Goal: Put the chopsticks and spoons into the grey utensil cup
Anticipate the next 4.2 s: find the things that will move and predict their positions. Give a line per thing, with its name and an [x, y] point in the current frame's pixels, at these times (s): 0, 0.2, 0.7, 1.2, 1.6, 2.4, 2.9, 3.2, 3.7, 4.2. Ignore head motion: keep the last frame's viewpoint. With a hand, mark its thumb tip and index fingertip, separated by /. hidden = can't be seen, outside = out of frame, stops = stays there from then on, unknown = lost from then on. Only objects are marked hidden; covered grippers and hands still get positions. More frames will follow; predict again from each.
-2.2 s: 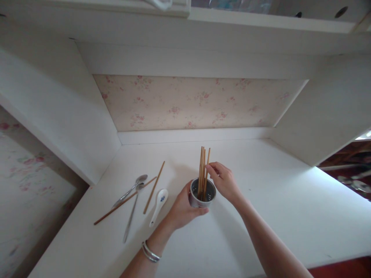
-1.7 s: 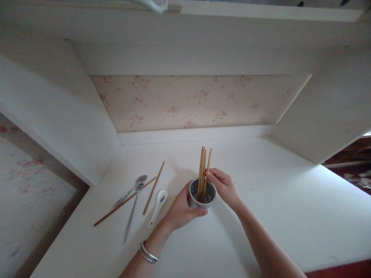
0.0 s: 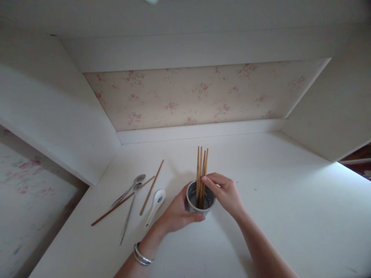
wooden chopstick: [152, 187] [152, 187] [152, 187] [152, 187] [152, 187] [152, 184] [177, 150] [185, 157] [187, 169] [194, 176]
left hand: [207, 220]/[202, 183] [208, 221]/[202, 183] [208, 221]/[202, 183] [208, 221]/[205, 187] [203, 229]/[199, 191] [162, 165]/[160, 169] [174, 130]/[174, 136] [183, 135]/[183, 139] [186, 156]/[184, 157] [195, 168]/[194, 169]
right hand: [204, 178]/[201, 184] [205, 178]/[202, 185] [204, 179]/[201, 185] [209, 212]/[197, 178] [205, 221]/[196, 188] [207, 219]/[197, 186] [207, 218]/[197, 186] [209, 222]/[195, 188] [209, 222]/[196, 186] [208, 222]/[195, 183]

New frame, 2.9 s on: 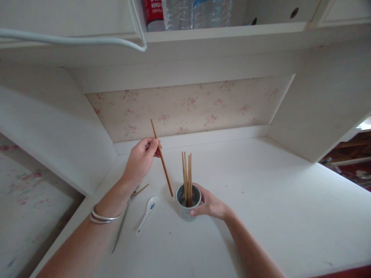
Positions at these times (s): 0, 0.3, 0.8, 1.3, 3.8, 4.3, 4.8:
grey utensil cup: [188, 202] [187, 203] [188, 203] [187, 203] [182, 200] [176, 206] [179, 204]
wooden chopstick: [162, 158] [170, 163] [174, 174] [180, 181] hidden hidden hidden
wooden chopstick: [119, 206] [119, 206] [119, 206] [119, 206] [112, 210] [136, 193] [149, 172]
left hand: [159, 140]/[160, 146] [167, 144]/[169, 148] [172, 162]/[172, 163] [181, 172]/[181, 174] [177, 203]/[183, 189] [188, 217]/[183, 192] unknown
right hand: [191, 218]/[184, 190] [191, 221]/[182, 192] [191, 221]/[182, 189] [190, 220]/[182, 186] [136, 195]/[138, 196] [158, 180]/[156, 179] [156, 164]/[160, 163]

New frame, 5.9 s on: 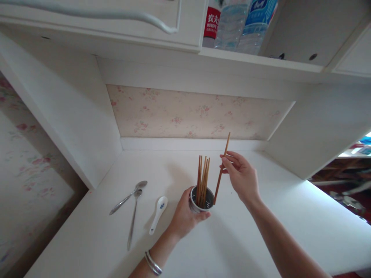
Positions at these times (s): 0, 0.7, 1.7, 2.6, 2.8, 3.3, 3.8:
wooden chopstick: [222, 168] [209, 180] [212, 180] hidden hidden hidden hidden
slim round-bowled metal spoon: [134, 218] [134, 218] [134, 218] [133, 214] [144, 191] [200, 182] [199, 192]
left hand: [212, 215]/[200, 188] [210, 214]/[199, 187] [201, 214]/[194, 190] [138, 195]/[134, 202] [147, 179]/[143, 186] [196, 171]/[195, 179] [201, 195]/[199, 185]
right hand: [225, 156]/[226, 151] [209, 176]/[209, 174] [204, 215]/[200, 191] [205, 216]/[202, 191] stops

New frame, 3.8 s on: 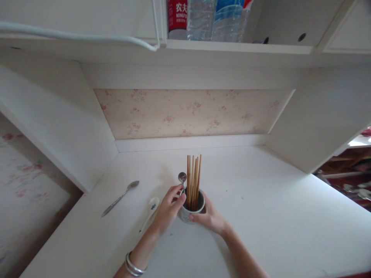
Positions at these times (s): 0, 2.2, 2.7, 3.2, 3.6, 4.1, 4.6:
grey utensil cup: [192, 205] hidden [181, 201] [184, 201] [187, 201] [193, 205] [195, 206]
oval-bowled metal spoon: [121, 198] [115, 193] [201, 180] [194, 191] stops
right hand: [191, 219]/[188, 190] [110, 188]/[123, 188] [199, 178]/[205, 183] [202, 192]/[202, 192] [192, 205]/[189, 187] stops

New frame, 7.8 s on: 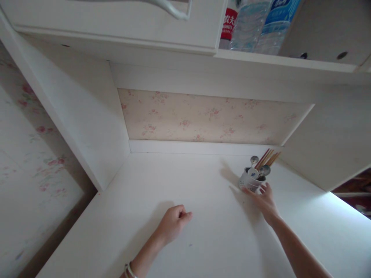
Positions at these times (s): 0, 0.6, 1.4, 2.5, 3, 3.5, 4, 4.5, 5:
left hand: [192, 213]/[183, 221] [187, 214]/[186, 218] [187, 218]/[188, 219] [186, 218]/[189, 219] [186, 219]/[188, 220] [187, 218]/[189, 220] [187, 219]/[189, 221] stops

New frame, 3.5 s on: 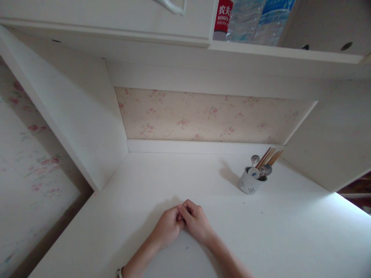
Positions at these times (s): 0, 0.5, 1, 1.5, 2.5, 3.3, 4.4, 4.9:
left hand: [184, 218]/[186, 220] [184, 220]/[186, 222] [183, 220]/[186, 222] [182, 221]/[186, 222] [183, 220]/[185, 222] [182, 221]/[184, 222] [185, 218]/[178, 221] [186, 219]/[179, 221]

